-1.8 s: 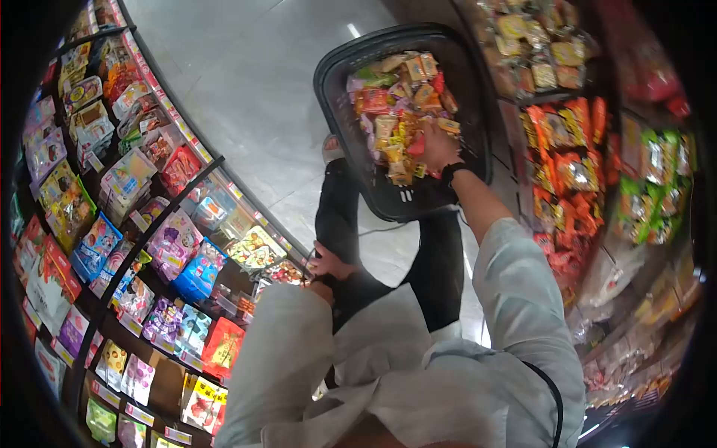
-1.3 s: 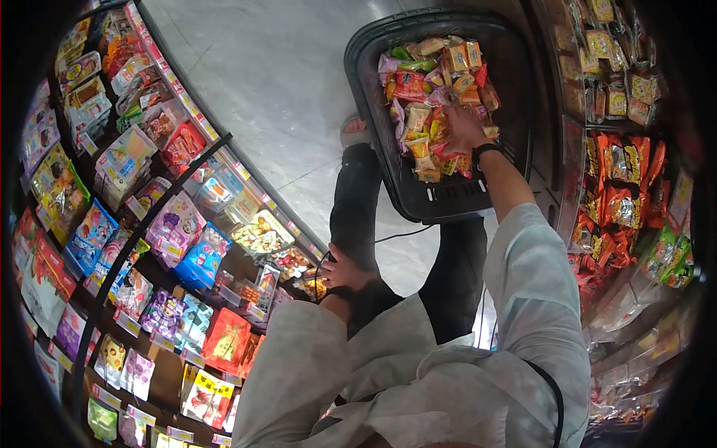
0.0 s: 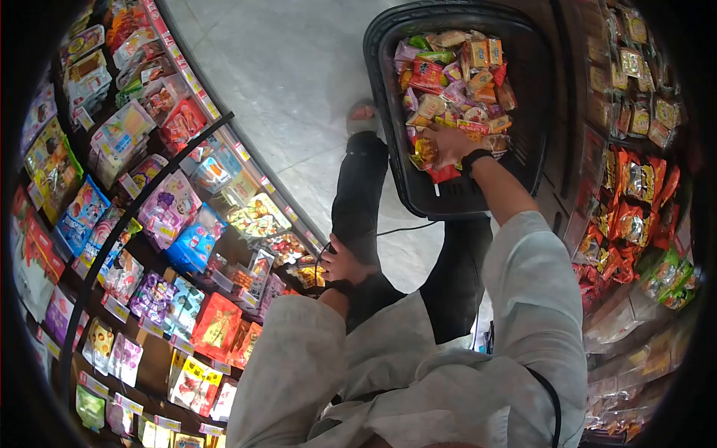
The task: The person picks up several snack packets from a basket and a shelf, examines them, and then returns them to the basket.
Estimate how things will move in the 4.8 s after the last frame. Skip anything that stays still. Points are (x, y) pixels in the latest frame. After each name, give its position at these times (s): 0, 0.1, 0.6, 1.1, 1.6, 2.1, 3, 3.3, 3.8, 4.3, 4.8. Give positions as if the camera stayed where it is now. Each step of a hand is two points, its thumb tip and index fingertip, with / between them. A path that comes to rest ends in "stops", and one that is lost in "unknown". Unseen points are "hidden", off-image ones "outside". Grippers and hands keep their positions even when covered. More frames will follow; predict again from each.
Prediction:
red snack packet: (444, 172) (442, 173) (455, 150) (444, 151) (444, 157) (436, 159) outside outside outside outside outside
yellow lotus root snack packet: (423, 149) (420, 150) (435, 128) (422, 126) (425, 131) (432, 125) outside outside outside outside outside
bunch of yellow and orange snack packets: hidden hidden hidden hidden hidden (422, 125) outside outside outside outside (423, 439)
left hand: (372, 268)/(328, 235) (371, 269)/(327, 236) (373, 269)/(329, 235) (372, 269)/(327, 236) (373, 271)/(328, 238) (373, 269)/(328, 236) (380, 254)/(362, 198) outside (377, 447)/(378, 441) (404, 435)/(389, 437) (464, 432)/(446, 438)
right hand: (437, 168)/(422, 137) (436, 168)/(421, 140) (451, 147)/(431, 95) (438, 148)/(424, 102) (437, 151)/(428, 107) (435, 149)/(439, 109) outside/(490, 426) outside outside outside outside

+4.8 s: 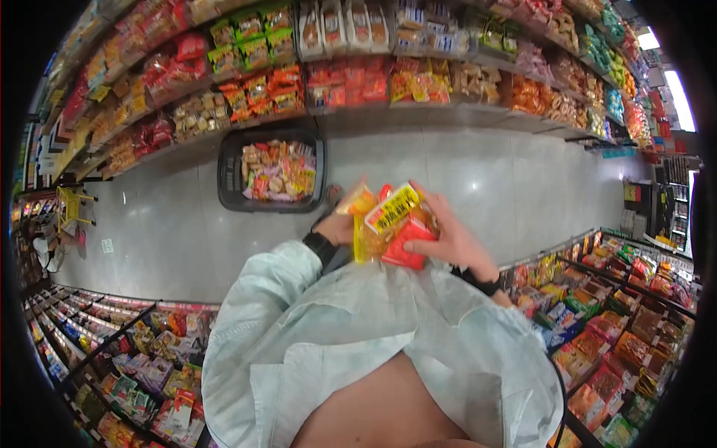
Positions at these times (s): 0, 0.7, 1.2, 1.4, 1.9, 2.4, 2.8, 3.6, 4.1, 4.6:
red snack packet: (410, 243) (365, 142) (399, 40) (383, 46) hidden hidden hidden hidden hidden hidden
yellow lotus root snack packet: (398, 214) (338, 165) (358, 82) (374, 57) (370, 52) (342, 87) (347, 139) (434, 176) (504, 179) (508, 162)
bunch of yellow and orange snack packets: (367, 222) (313, 165) (344, 64) (354, 41) (344, 45) (317, 79) (310, 151) (397, 179) (482, 186) (483, 159)
left hand: (356, 175)/(390, 194) (301, 120)/(352, 127) (328, 27)/(383, 54) (344, 7)/(386, 39) (312, 29)/(362, 41) (288, 59)/(341, 58) (297, 108)/(339, 108) (381, 139)/(410, 147) (490, 179)/(481, 162) (495, 153)/(489, 144)
right hand: (411, 248)/(415, 185) (366, 143)/(352, 121) (396, 21)/(385, 27) (381, 36)/(377, 44) (331, 63)/(329, 73) (325, 50)/(321, 54) (341, 97)/(331, 83) (432, 178)/(431, 161) (507, 177)/(507, 168) (512, 153)/(509, 151)

